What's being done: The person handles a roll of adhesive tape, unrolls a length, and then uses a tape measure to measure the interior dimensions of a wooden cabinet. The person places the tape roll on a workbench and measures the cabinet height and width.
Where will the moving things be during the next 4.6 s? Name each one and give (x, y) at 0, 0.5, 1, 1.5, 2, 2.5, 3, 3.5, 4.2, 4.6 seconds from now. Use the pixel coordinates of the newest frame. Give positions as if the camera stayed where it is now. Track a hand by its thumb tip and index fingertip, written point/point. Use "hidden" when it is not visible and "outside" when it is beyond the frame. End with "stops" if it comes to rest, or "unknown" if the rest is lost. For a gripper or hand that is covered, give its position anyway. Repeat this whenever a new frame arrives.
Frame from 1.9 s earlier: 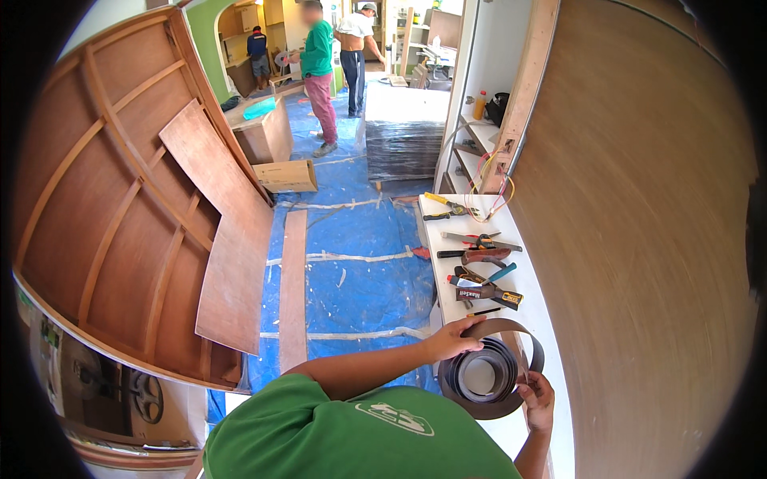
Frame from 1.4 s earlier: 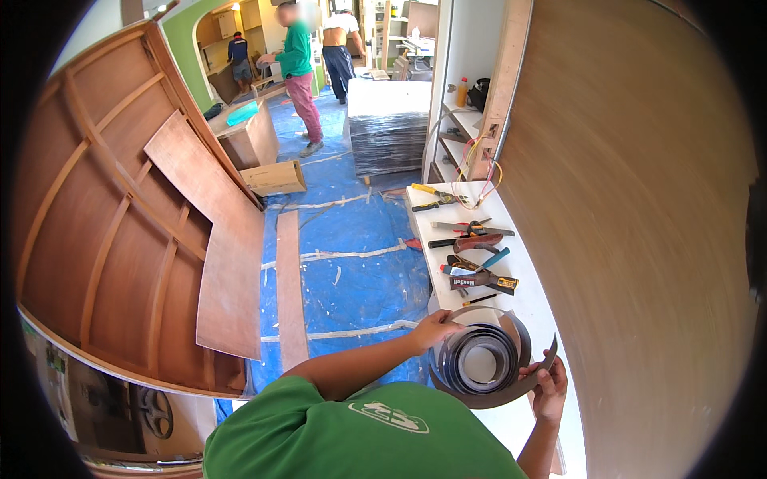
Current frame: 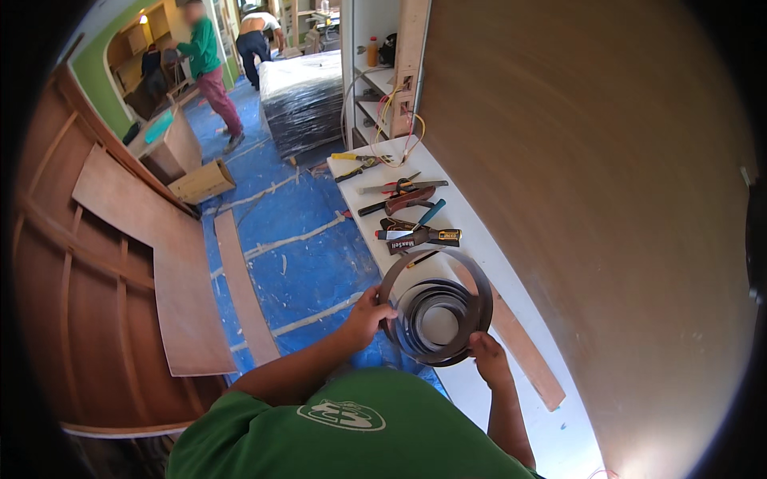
brown edge-banding tape roll: (436, 319) (433, 314) (441, 317) (444, 321) (444, 319) (451, 319) (443, 319) (456, 318) stops
left hand: (394, 310)/(392, 291) (400, 299)/(396, 281) (364, 266)/(374, 261) (362, 264)/(369, 247) (340, 251)/(348, 244) (323, 259)/(326, 250) (300, 274)/(302, 267) (283, 260)/(286, 255) (328, 266)/(327, 248) (343, 283)/(342, 267)
right hand: (472, 336)/(471, 340) (434, 335)/(451, 356) (506, 306)/(508, 298) (472, 336)/(470, 331) (434, 364)/(434, 336) (498, 337)/(494, 334) (446, 350)/(453, 332) (460, 361)/(455, 352) (430, 306)/(414, 294) (444, 324)/(436, 311)

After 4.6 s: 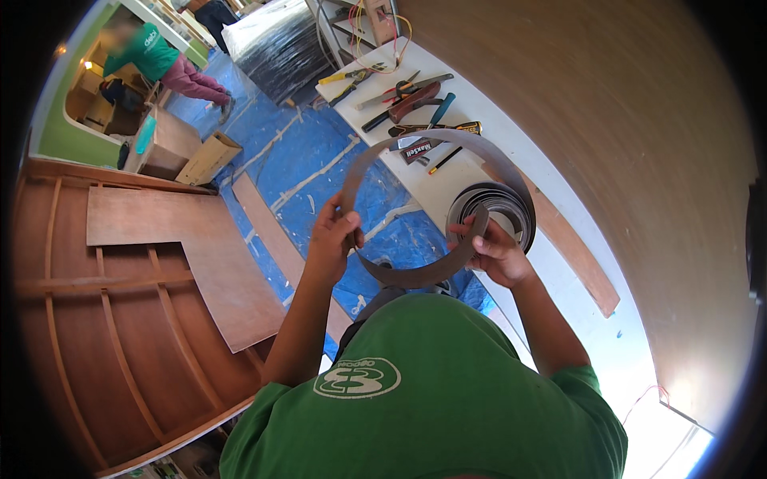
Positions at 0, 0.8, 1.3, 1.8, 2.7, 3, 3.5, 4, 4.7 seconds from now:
left hand: (353, 212)/(351, 193) (460, 277)/(467, 237) (461, 265)/(447, 243) (437, 243)/(414, 244) (378, 217)/(390, 213) (398, 208)/(403, 205) (394, 196)/(397, 194) (408, 236)/(415, 230) (408, 158)/(410, 151)
right hand: (478, 234)/(467, 218) (488, 253)/(470, 223) (539, 199)/(495, 189) (534, 204)/(521, 196) (552, 189)/(544, 183) (549, 193)/(542, 187) (520, 207)/(514, 201) (550, 191)/(537, 189) (572, 207)/(569, 207)

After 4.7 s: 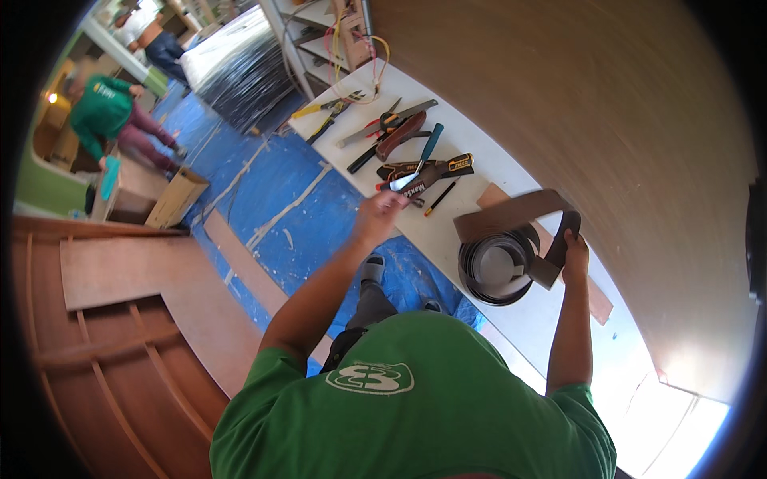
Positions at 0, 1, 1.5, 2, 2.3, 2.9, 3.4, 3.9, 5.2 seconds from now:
black and yellow tape measure: (389, 121) (385, 116) (384, 55) (474, 237) (358, 398) (284, 453) outside outside outside
left hand: (404, 203)/(405, 194) (388, 126)/(387, 105) (377, 54)/(369, 37) (470, 201)/(499, 216) (371, 375)/(395, 384) (292, 439)/(317, 445) outside outside outside
right hand: (566, 232)/(562, 231) (560, 302)/(556, 304) (525, 376)/(527, 377) (331, 356)/(320, 342) (312, 384)/(303, 371) (271, 417)/(268, 408) outside outside outside

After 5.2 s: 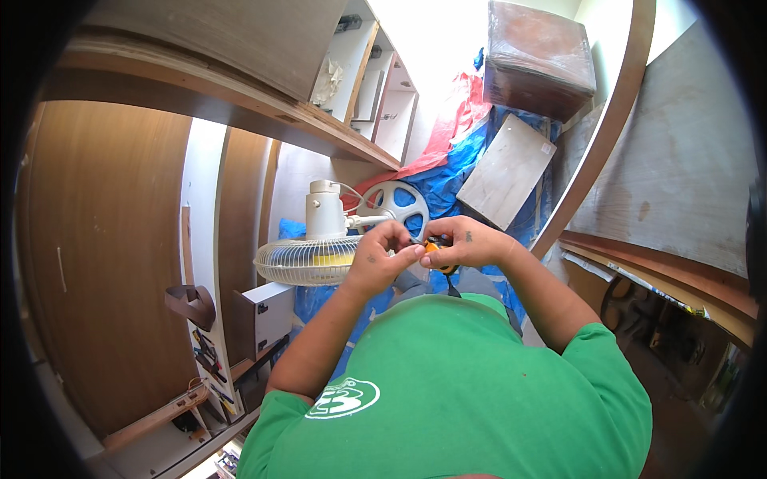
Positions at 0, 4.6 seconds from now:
black and yellow tape measure: (440, 254) (382, 139)
right hand: (425, 264)/(428, 254) (379, 122)/(373, 128)

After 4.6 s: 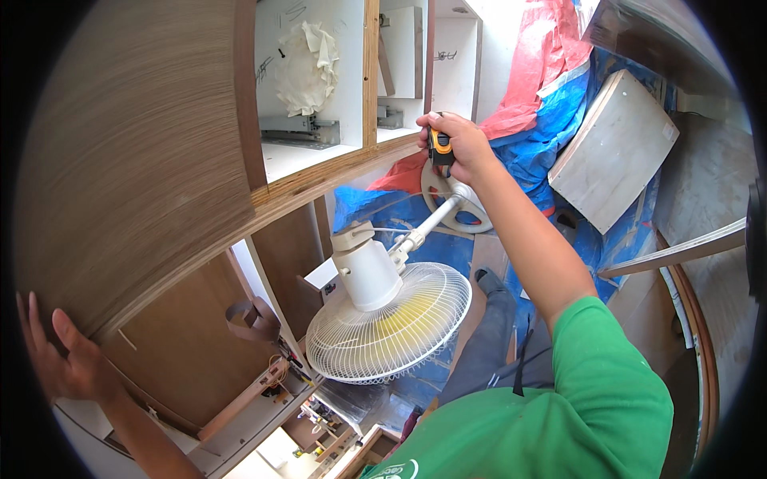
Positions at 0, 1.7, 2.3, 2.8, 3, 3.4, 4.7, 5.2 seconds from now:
black and yellow tape measure: (440, 145) (395, 53) (392, 53) (467, 102) (510, 251) (460, 413) (484, 359) (515, 338)
right hand: (429, 114)/(421, 122) (376, 30)/(383, 36) (375, 29)/(384, 35) (464, 79)/(453, 78) (510, 225)/(489, 216) (478, 435)/(454, 404) (599, 272)/(561, 253) (536, 304)/(507, 294)

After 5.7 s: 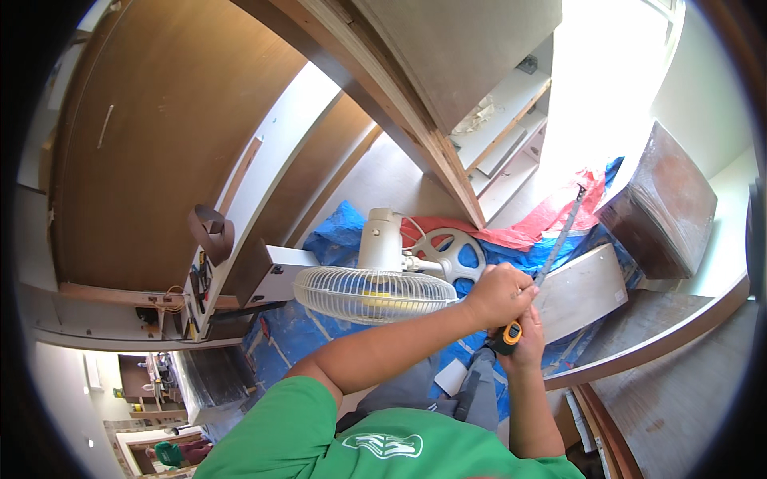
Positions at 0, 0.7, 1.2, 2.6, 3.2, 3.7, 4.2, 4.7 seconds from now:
black and yellow tape measure: (507, 336) (506, 254) (477, 190) (519, 323) (531, 313) (492, 250) (449, 220) (450, 217)
left hand: (536, 292)/(524, 294) (442, 93)/(452, 68) outside (486, 250)/(488, 233) (527, 265)/(524, 260) (494, 238)/(496, 241) (444, 210)/(442, 216) (448, 204)/(446, 210)
right hand: (528, 299)/(511, 300) (519, 230)/(510, 236) (492, 170)/(483, 176) (521, 302)/(513, 311) (533, 292)/(524, 297) (525, 205)/(517, 207) (526, 118)/(542, 116) (518, 111)/(530, 100)

